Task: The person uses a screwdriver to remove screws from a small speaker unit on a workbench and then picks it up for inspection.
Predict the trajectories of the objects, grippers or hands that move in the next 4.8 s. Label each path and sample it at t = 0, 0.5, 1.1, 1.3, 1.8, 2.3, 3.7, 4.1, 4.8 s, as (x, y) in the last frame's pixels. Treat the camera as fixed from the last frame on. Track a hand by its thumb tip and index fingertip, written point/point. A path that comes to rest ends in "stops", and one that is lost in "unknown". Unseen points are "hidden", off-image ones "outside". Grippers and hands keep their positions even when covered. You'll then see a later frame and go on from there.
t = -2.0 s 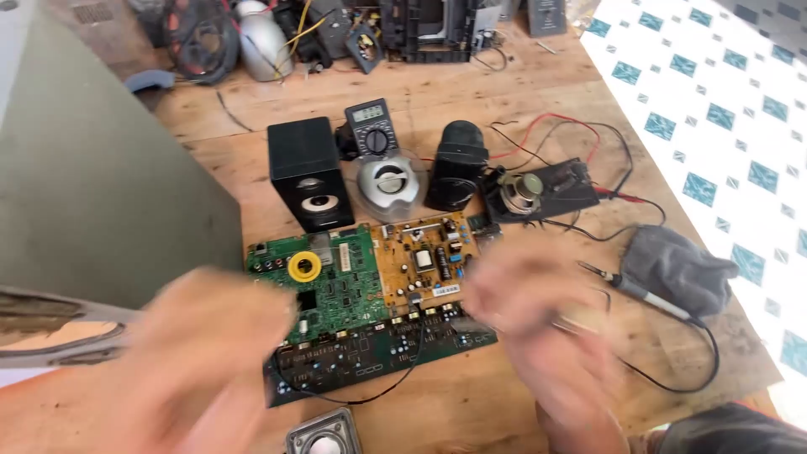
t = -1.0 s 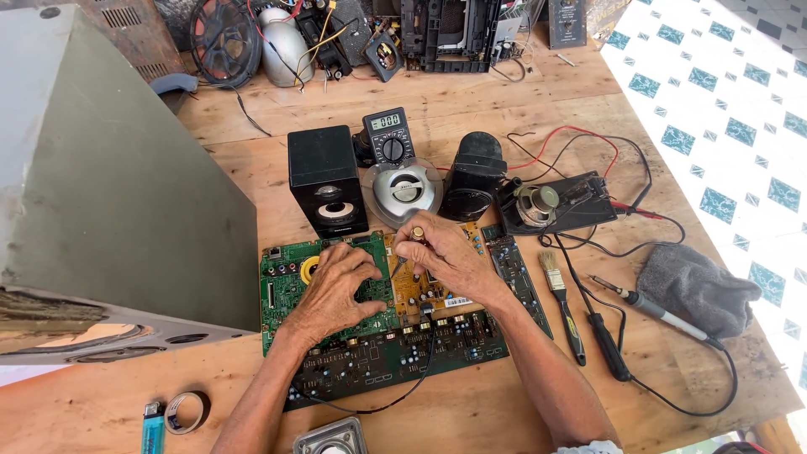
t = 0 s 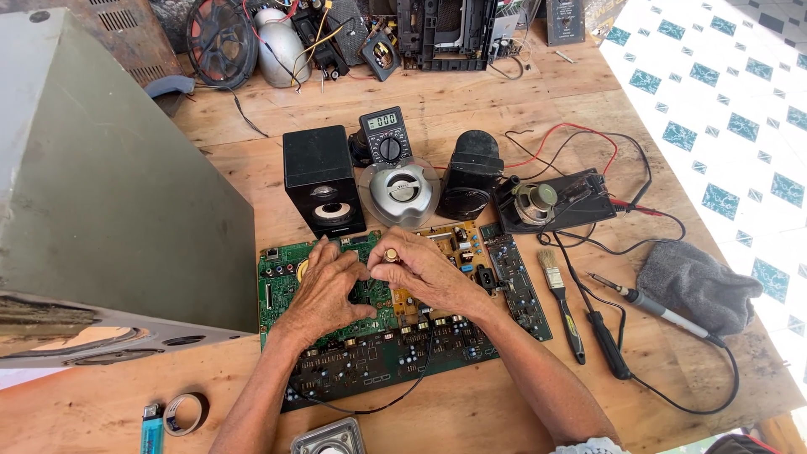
clear-handled tester screwdriver with brass cap: (388, 257) (388, 259) (384, 260) (387, 258) (381, 261) (396, 258) (404, 253) (384, 252) (388, 248)
left hand: (374, 315)/(365, 282) (361, 320)/(362, 283) (355, 319)/(352, 289) (354, 317)/(350, 290) (349, 315)/(346, 285) (344, 312)/(343, 285) (358, 318)/(354, 281) (375, 316)/(362, 288) (371, 309)/(359, 284)

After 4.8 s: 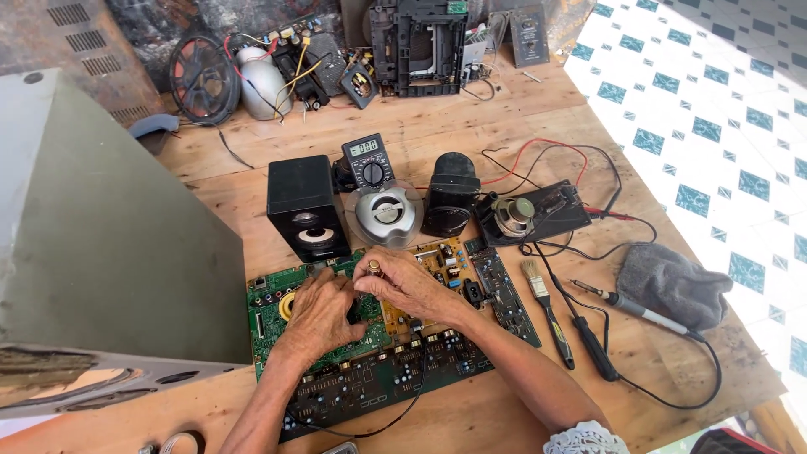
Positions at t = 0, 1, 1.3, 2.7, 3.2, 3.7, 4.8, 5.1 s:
clear-handled tester screwdriver with brass cap: (372, 269) (429, 219) (415, 232) hidden (533, 314) stops
left hand: (362, 329)/(349, 305) (354, 337)/(347, 300) (353, 340)/(344, 301) (348, 332)/(345, 300) (406, 339)/(401, 318) (392, 318)/(397, 313) (319, 420)/(326, 362) (319, 421)/(326, 363)
right hand: (353, 283)/(360, 280) (417, 214)/(422, 218) (410, 241)/(420, 232) (442, 225)/(444, 164) (458, 314)/(451, 291) (448, 301)/(448, 281) (467, 346)/(483, 305) (504, 331)/(512, 303)

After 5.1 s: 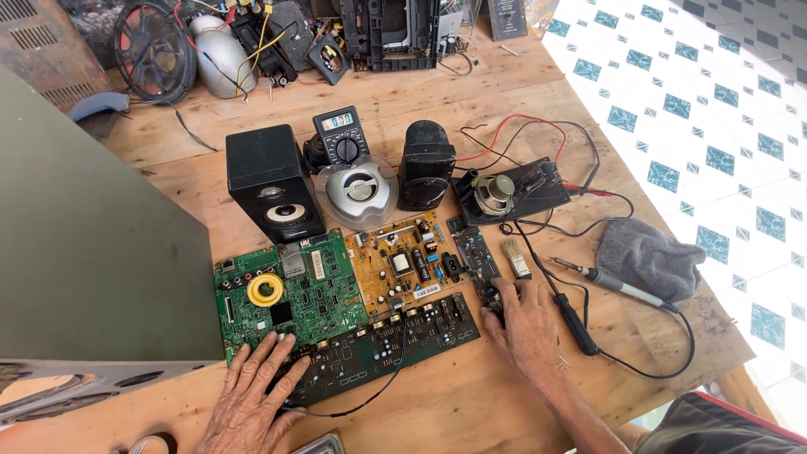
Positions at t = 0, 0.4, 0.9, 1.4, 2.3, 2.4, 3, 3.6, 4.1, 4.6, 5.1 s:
clear-handled tester screwdriver with brass cap: (559, 357) (527, 317) (483, 263) (340, 205) (321, 241) (323, 236) (322, 245) (315, 249) (309, 258) stops
left hand: (305, 411)/(309, 352) (305, 403)/(309, 346) (305, 390)/(319, 343) (336, 268)/(329, 269) (336, 318)/(314, 286) (336, 318)/(314, 286) (332, 312)/(321, 284) (334, 308)/(314, 287) (331, 307)/(312, 289) (330, 312)/(316, 284) (295, 311)/(289, 283)
right hand: (491, 310)/(499, 282) (485, 299)/(491, 270) (474, 274)/(464, 262) (326, 216)/(327, 211) (314, 255)/(318, 257) (318, 249)/(321, 250) (313, 261)/(326, 260) (307, 266)/(311, 266) (301, 275)/(314, 272) (302, 278)/(313, 275) (301, 280)/(305, 278)

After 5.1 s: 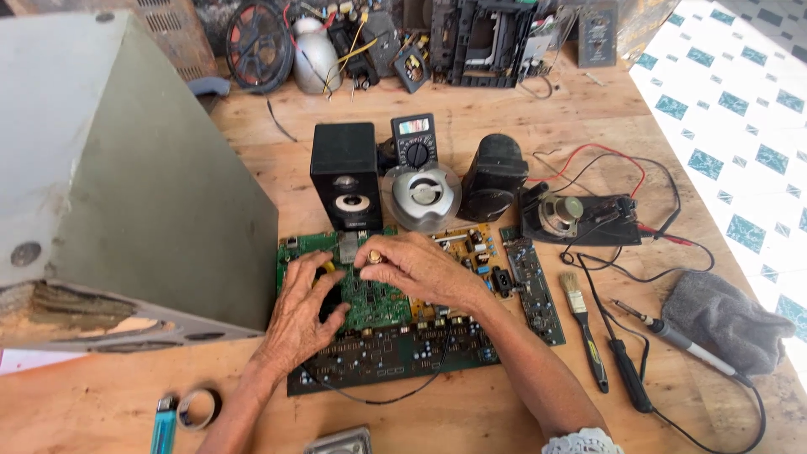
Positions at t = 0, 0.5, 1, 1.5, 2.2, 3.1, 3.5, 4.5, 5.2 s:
clear-handled tester screwdriver with brass cap: (372, 257) (353, 270) (364, 276) (368, 278) (359, 312) (403, 294) (460, 266) (367, 334) (429, 250)
small black cube speaker with clear square face: (339, 443) (339, 443) (339, 443) (339, 443) (339, 443) outside outside (380, 245) (376, 256)
left hand: (343, 301)/(343, 274) (337, 305)/(335, 277) (329, 305)/(330, 279) (317, 297)/(328, 283) (321, 297)/(328, 285) outside/(345, 433) outside/(329, 436) (385, 274)/(363, 223) (382, 283)/(358, 233)
right hand: (359, 273)/(362, 272) (342, 284)/(343, 283) (351, 288)/(347, 286) (359, 282)/(354, 280) (353, 311)/(348, 309) (407, 292)/(401, 286) (477, 259)/(467, 252) (362, 340)/(384, 333) (411, 252)/(416, 257)

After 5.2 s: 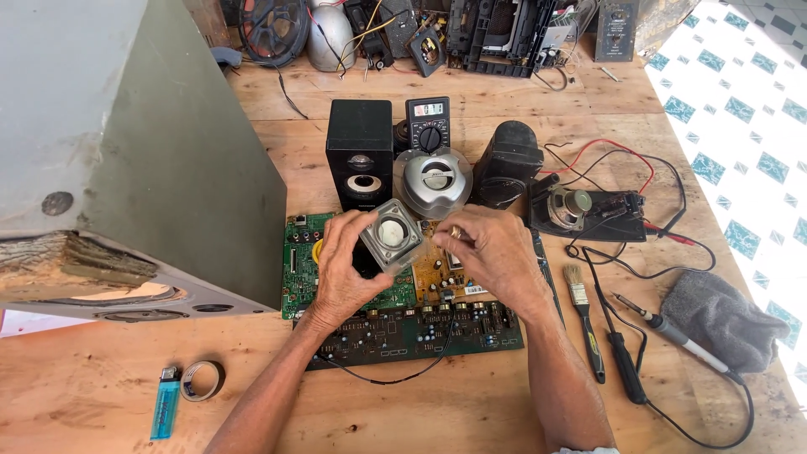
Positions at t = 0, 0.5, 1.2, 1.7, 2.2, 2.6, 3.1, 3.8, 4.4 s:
clear-handled tester screwdriver with brass cap: (448, 232) (431, 214) (445, 206) (451, 376) (465, 249) (434, 237) (488, 224) (435, 226) (277, 386)
small black cube speaker with clear square face: (390, 237) (399, 242) (403, 223) (374, 223) (370, 239) (377, 244) (392, 231) (388, 224) (437, 217)
left hand: (396, 264)/(376, 213) (399, 265)/(379, 220) (364, 198)/(392, 191) (334, 204)/(373, 178) (322, 215)/(378, 190) (330, 218)/(378, 191) (350, 195)/(402, 182) (345, 208)/(396, 176) (416, 202)/(442, 170)
right hand: (430, 233)/(434, 238) (412, 228)/(408, 208) (410, 223)/(425, 196) (387, 448)/(392, 434) (442, 248)/(439, 240) (413, 238)/(418, 225) (491, 234)/(469, 204) (438, 236)/(435, 220) (306, 402)/(287, 383)

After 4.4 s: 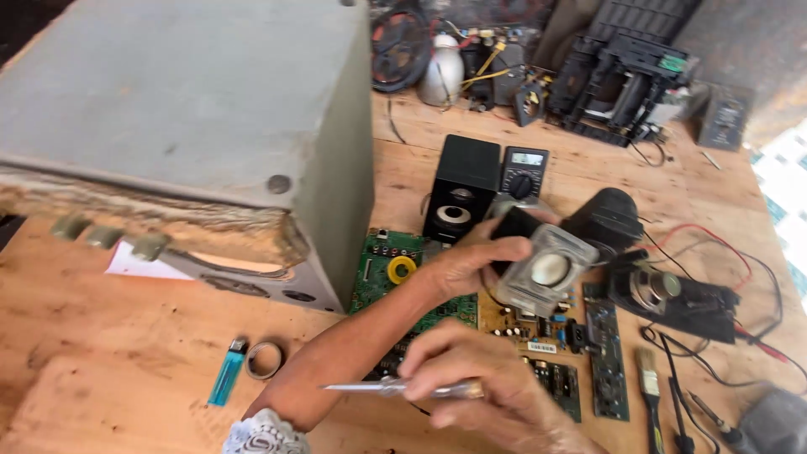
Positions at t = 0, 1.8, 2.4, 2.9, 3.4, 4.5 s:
clear-handled tester screwdriver with brass cap: (403, 387) outside (662, 272) (591, 295) (603, 283) (606, 286)
small black cube speaker with clear square face: (542, 265) (551, 244) (504, 232) (508, 245) (512, 247) (506, 259)
left hand: (528, 247)/(552, 221) (517, 226)/(565, 195) (473, 206)/(521, 184) (480, 227)/(520, 197) (491, 225)/(520, 197) (492, 229)/(513, 198)
right hand: (432, 411)/(410, 387) outside (692, 283)/(689, 263) (581, 316)/(601, 296) (603, 296)/(617, 283) (625, 281)/(627, 282)

